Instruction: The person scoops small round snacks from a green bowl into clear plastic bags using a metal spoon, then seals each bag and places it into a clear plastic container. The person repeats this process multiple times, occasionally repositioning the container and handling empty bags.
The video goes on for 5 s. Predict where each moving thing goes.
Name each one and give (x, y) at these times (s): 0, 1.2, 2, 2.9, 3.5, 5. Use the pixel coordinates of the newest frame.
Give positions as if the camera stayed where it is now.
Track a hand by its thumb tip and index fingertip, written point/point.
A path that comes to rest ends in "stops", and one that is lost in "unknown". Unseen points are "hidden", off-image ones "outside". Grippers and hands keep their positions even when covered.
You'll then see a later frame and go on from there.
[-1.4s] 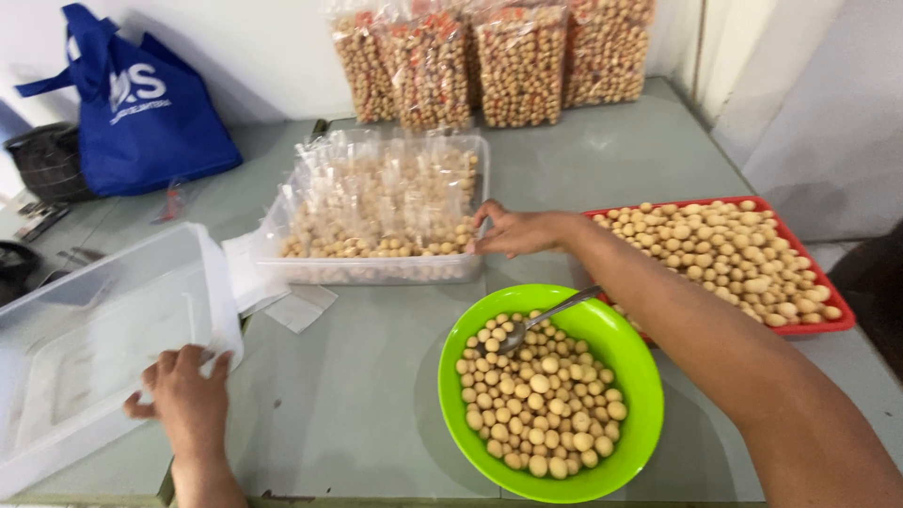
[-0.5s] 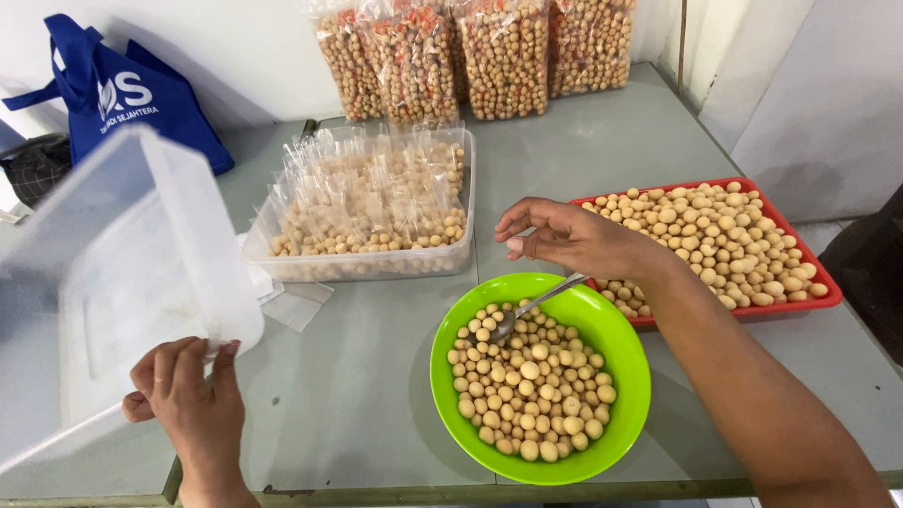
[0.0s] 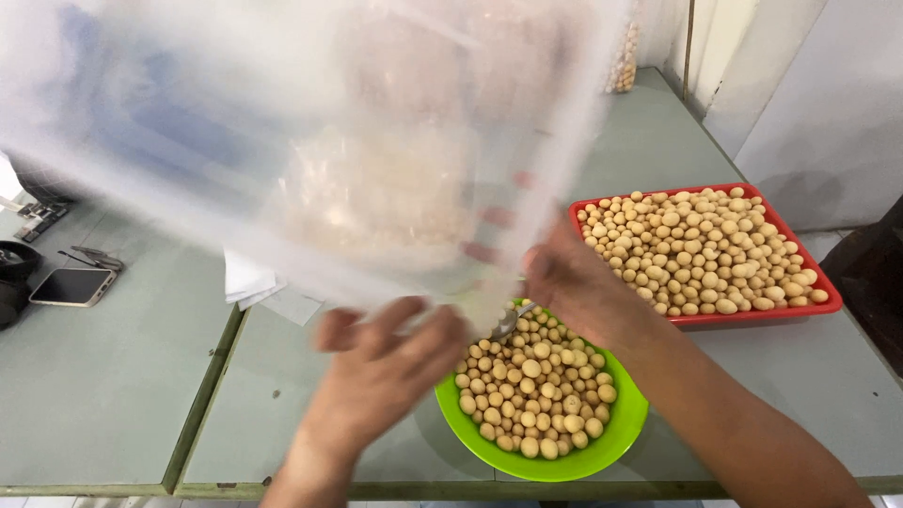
empty clear plastic container: (325, 141) (597, 119) (570, 117) (598, 109) (605, 107) (465, 195)
clear container of filled snack bags: (374, 200) (370, 205) (363, 205) (335, 194) (230, 192) hidden
left hand: (404, 335)/(464, 333) (401, 230)/(377, 259) (372, 233)/(357, 264) (318, 245)/(309, 260) (207, 281)/(185, 246) unknown
right hand: (543, 254)/(508, 176) (669, 187)/(649, 190) (660, 193)/(641, 201) (682, 186)/(654, 188) (669, 187)/(672, 197) (548, 191)/(549, 205)

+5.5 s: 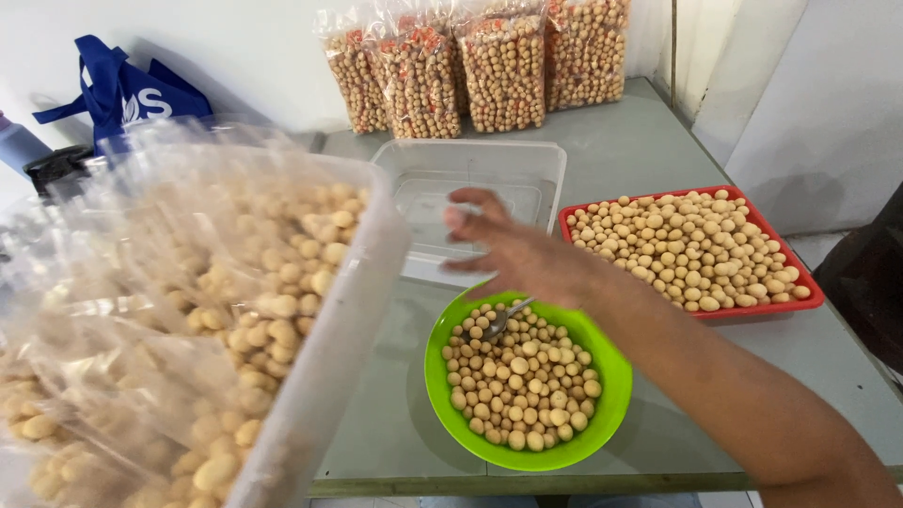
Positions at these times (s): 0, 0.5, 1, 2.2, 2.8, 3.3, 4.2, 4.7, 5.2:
clear container of filled snack bags: hidden (213, 303) (199, 272) (280, 345) (241, 386) (254, 392) hidden hidden hidden
right hand: (449, 210)/(451, 194) (394, 361)/(407, 297) (419, 298)/(425, 255) (523, 243)/(480, 273) (378, 298)/(359, 327) (345, 321)/(318, 380) (613, 186)/(561, 196) (674, 209)/(657, 210) (659, 213)/(650, 215)

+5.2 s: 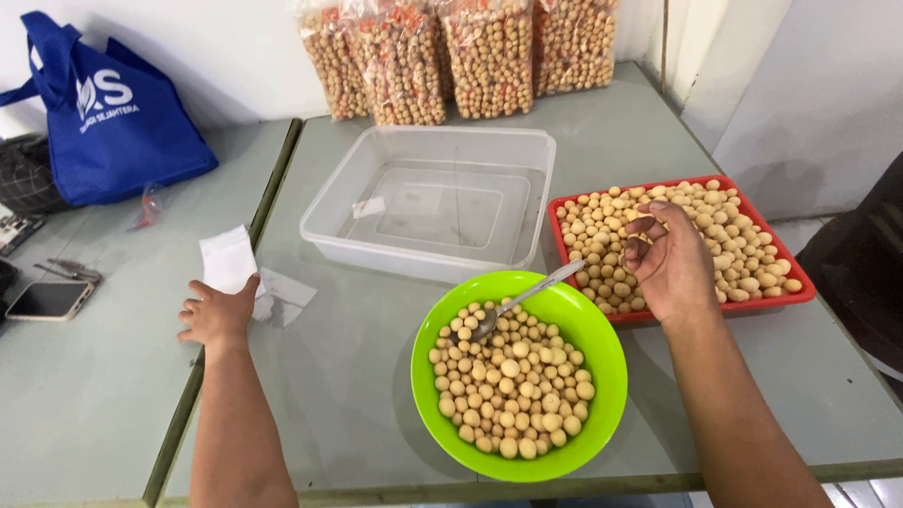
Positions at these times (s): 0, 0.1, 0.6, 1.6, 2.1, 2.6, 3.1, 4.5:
stack of empty plastic bags: (229, 261) (227, 256) (228, 252) (227, 241) (233, 243) (227, 252) (288, 298) (338, 352)
left hand: (256, 275)/(195, 289) (258, 273)/(196, 285) (249, 273)/(195, 289) (241, 270)/(197, 282) (234, 269)/(221, 274) (221, 266)/(217, 273) (272, 307)/(274, 313) (474, 305)/(464, 307)
right hand: (656, 208)/(646, 209) (656, 209)/(648, 210) (655, 208)/(655, 207) (650, 213)/(638, 211) (646, 216)/(636, 214) (643, 215)/(635, 215) (644, 216)/(640, 217) (505, 291)/(494, 260)

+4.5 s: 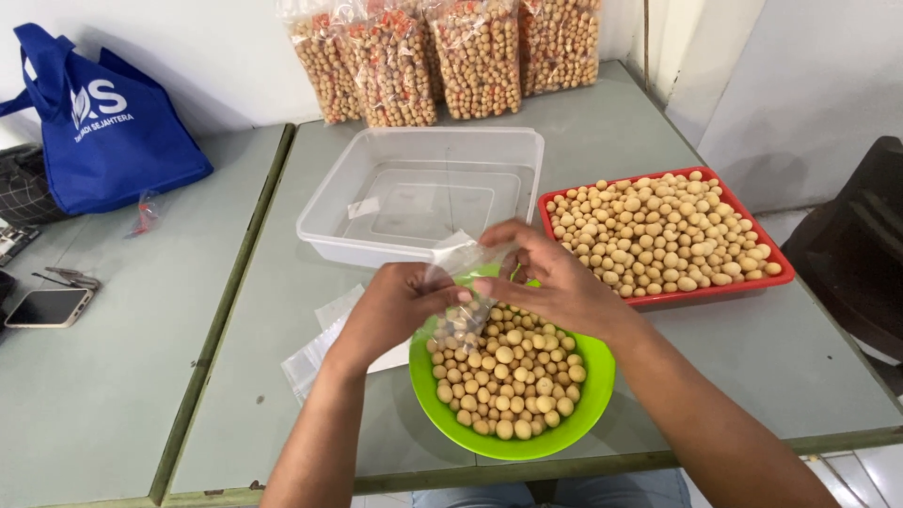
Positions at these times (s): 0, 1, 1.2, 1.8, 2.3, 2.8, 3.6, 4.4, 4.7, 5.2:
small clear plastic bag: (460, 289) (550, 226) (510, 243) (485, 238) (487, 269) (472, 315) (480, 273) (465, 272) (478, 276) (482, 281)
left hand: (465, 296)/(456, 299) (370, 289)/(332, 247) (443, 286)/(428, 231) (449, 257)/(455, 248) (477, 275)/(473, 277) (484, 295)/(457, 313) (474, 275)/(471, 283) (476, 286)/(465, 294) (493, 301)/(467, 251) (482, 309)/(465, 249)
right hand: (494, 281)/(483, 251) (566, 209)/(570, 205) (544, 225)/(548, 217) (519, 242)/(532, 214) (492, 284)/(489, 225) (481, 319)/(476, 309) (498, 283)/(501, 248) (484, 298)/(477, 280) (488, 280)/(481, 285) (491, 278)/(465, 280)

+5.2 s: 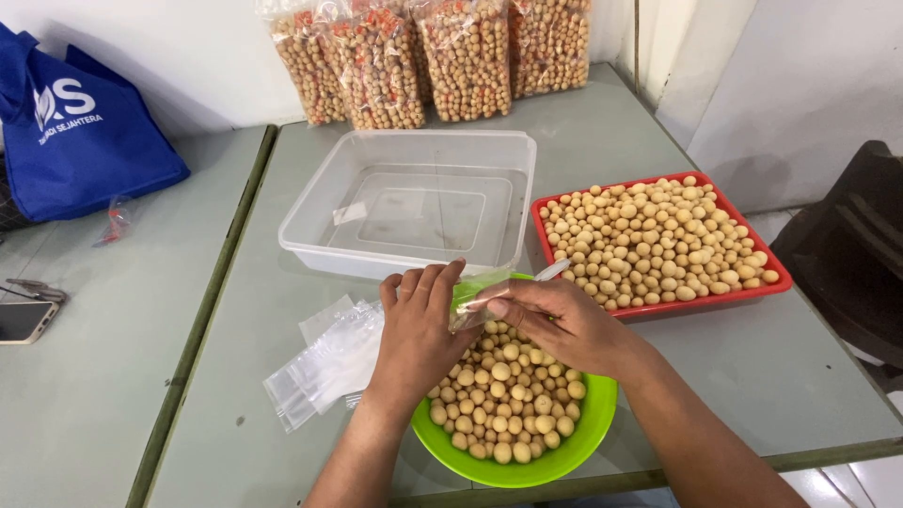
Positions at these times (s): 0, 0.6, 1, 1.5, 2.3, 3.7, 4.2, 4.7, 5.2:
small clear plastic bag: (480, 296) (481, 294) (479, 296) (437, 275) (423, 268) (448, 277) stops
metal spoon: (547, 274) (547, 274) (547, 274) (547, 274) (547, 274) (501, 321) (515, 320) (513, 325) (541, 301)
left hand: (477, 324)/(460, 262) (472, 327)/(463, 263) (480, 326)/(463, 265) (449, 289)/(409, 251) (437, 284)/(396, 248) (454, 295)/(424, 251) stops
right hand: (491, 296)/(463, 298) (497, 299)/(465, 293) (520, 285)/(494, 278) (528, 249)/(516, 235) (528, 227)/(531, 227) (563, 264)/(566, 254) (568, 271)/(571, 257) (571, 283)/(552, 276) (601, 261)/(580, 263)

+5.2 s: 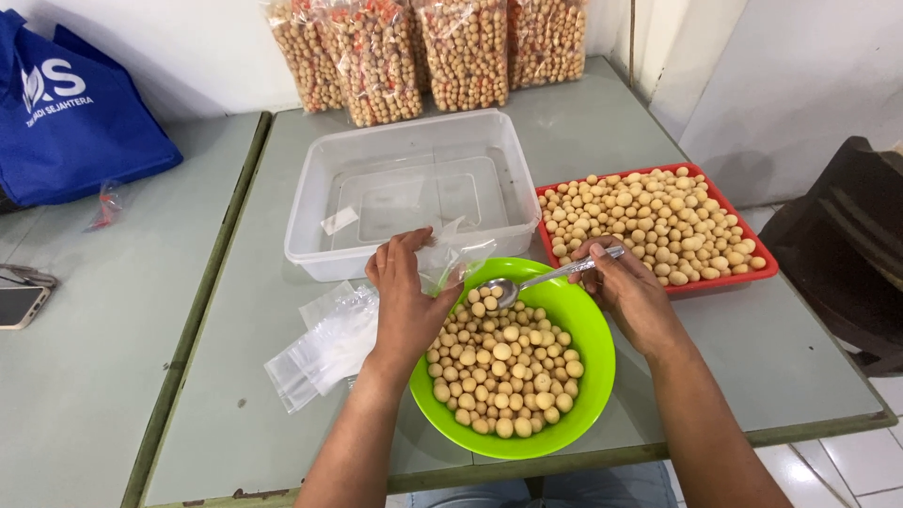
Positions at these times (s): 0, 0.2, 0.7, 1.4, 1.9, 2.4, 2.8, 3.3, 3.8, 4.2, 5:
small clear plastic bag: (451, 255) (451, 252) (455, 261) (470, 268) (459, 260) stops
metal spoon: (550, 275) (552, 271) (572, 268) (577, 229) (619, 204) (532, 269) (537, 260) (533, 262) (522, 272) (518, 276) (515, 279)
left hand: (461, 277)/(430, 234) (460, 276)/(430, 235) (462, 282)/(434, 236) (475, 294)/(458, 253) (463, 284)/(443, 243) stops
right hand: (600, 245)/(580, 248) (607, 244)/(587, 250) (627, 234)/(612, 241) (639, 196)/(632, 202) (684, 171)/(671, 176) (564, 244)/(540, 250) (573, 219)/(560, 232) (582, 218)/(570, 230) (560, 236)/(546, 248) (547, 238)/(535, 249) (551, 238)/(539, 246)

